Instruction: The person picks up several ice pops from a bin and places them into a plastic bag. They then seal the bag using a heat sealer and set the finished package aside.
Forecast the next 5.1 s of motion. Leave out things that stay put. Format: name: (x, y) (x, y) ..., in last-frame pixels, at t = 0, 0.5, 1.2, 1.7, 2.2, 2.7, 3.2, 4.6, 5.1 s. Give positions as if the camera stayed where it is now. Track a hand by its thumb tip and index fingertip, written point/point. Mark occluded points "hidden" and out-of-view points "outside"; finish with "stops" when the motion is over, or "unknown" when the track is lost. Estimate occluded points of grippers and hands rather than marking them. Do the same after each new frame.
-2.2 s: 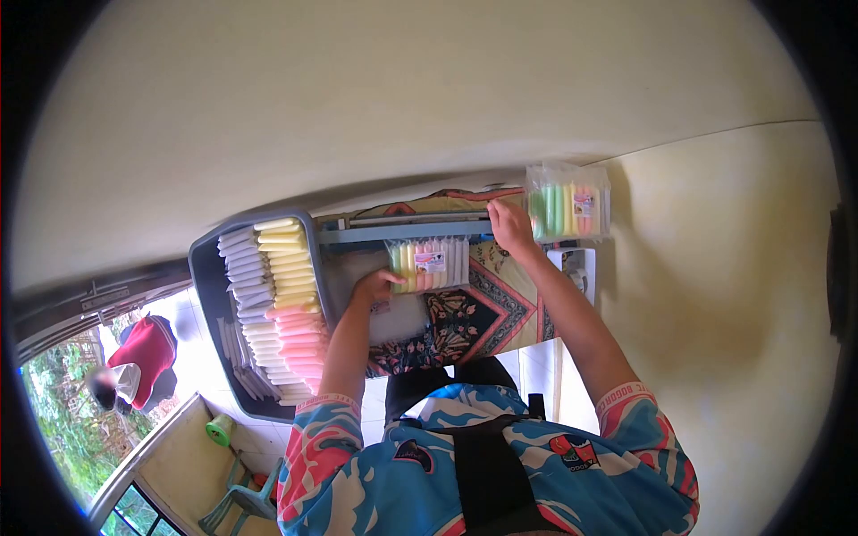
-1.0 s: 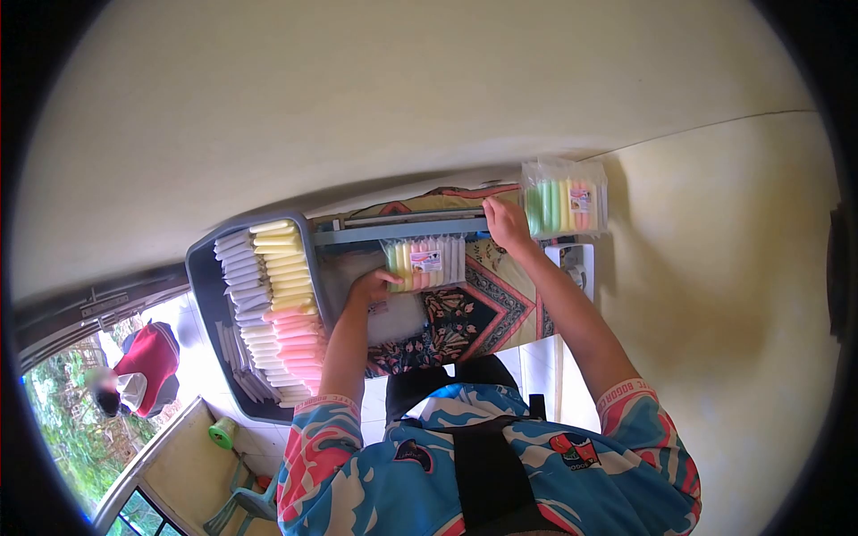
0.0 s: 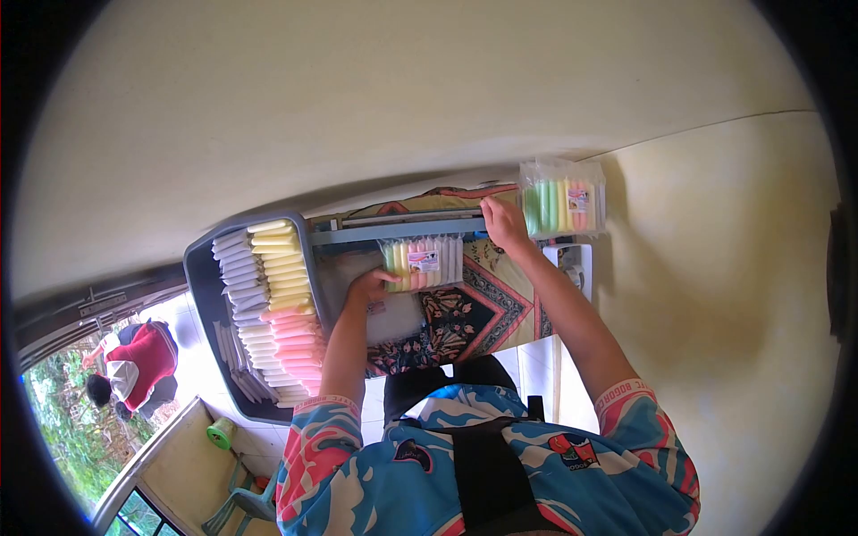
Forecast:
right hand: (484, 203)/(487, 208) (482, 203)/(487, 207) (481, 203)/(487, 208) (481, 204)/(487, 210) (481, 206)/(484, 206) (497, 263)/(497, 262) (461, 241)/(464, 241) (459, 226)/(459, 228) (455, 224)/(456, 225)

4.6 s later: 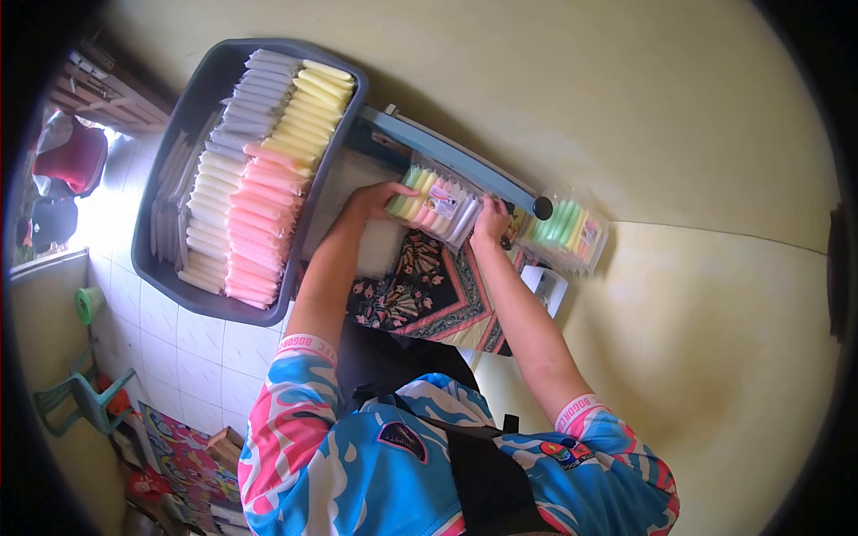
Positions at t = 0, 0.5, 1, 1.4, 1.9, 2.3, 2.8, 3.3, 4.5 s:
clear bag of pastel ice pops: (437, 202) (438, 202) (438, 200) (438, 202) (444, 207) (438, 237) (451, 251) (453, 257) (454, 274)
left hand: (417, 192)/(427, 197) (416, 193)/(428, 198) (416, 191)/(426, 198) (413, 194)/(424, 198) (412, 210)/(429, 201) (414, 227)/(419, 216) (426, 242)/(431, 236) (418, 247)/(424, 240) (432, 252)/(419, 242)
right hand: (487, 195)/(482, 198) (486, 191)/(483, 194) (488, 192)/(486, 189) (490, 198)/(487, 199) (487, 218)/(484, 220) (478, 244)/(476, 247) (479, 257)/(482, 253) (485, 253)/(483, 252) (493, 278)/(494, 278)

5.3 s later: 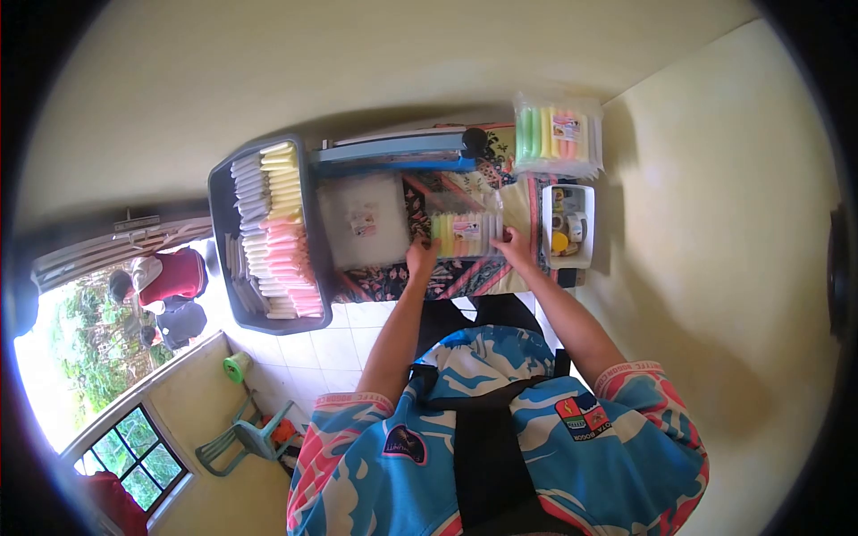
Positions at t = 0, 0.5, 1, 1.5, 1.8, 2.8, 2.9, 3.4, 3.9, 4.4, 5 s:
clear bag of pastel ice pops: (465, 230) (464, 230) (467, 232) (466, 233) (466, 233) (466, 229) (466, 229) (470, 233) (473, 239) (567, 144) (563, 125)
left hand: (440, 240)/(427, 240) (449, 238)/(431, 231) (447, 233)/(433, 225) (442, 216)/(431, 215) (444, 213)/(432, 212) (441, 237)/(426, 229) (444, 235)/(428, 227) (453, 241)/(438, 230) (448, 243)/(451, 227) (539, 139)/(544, 130) (544, 114)/(528, 108)
right hand: (490, 239)/(498, 231) (485, 244)/(493, 234) (487, 247)/(495, 230) (491, 245)/(498, 231) (490, 247)/(498, 239) (489, 249)/(496, 227) (488, 247)/(495, 226) (487, 251)/(495, 231) (499, 260)/(504, 239) (603, 171)/(601, 151) (599, 141)/(600, 127)

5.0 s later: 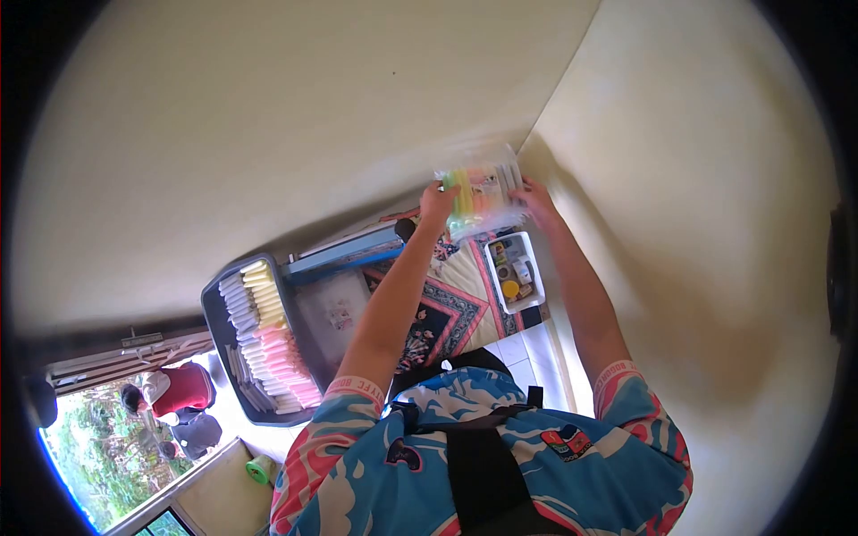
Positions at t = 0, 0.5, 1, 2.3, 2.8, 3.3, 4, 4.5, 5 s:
left hand: (458, 186)/(446, 184) (460, 193)/(442, 188) (463, 205)/(441, 192) (431, 318)/(433, 318) (397, 365)/(402, 363) (379, 384)/(379, 379) (380, 400)/(380, 396) (381, 402)/(383, 399) (389, 399)/(383, 390)
right hand: (510, 191)/(511, 177) (511, 191)/(513, 176) (512, 193)/(524, 176) (514, 278)/(516, 281) (464, 363)/(470, 363) (457, 364)/(463, 363) (465, 370)/(463, 367) (464, 388)/(460, 383) (454, 392)/(451, 381)

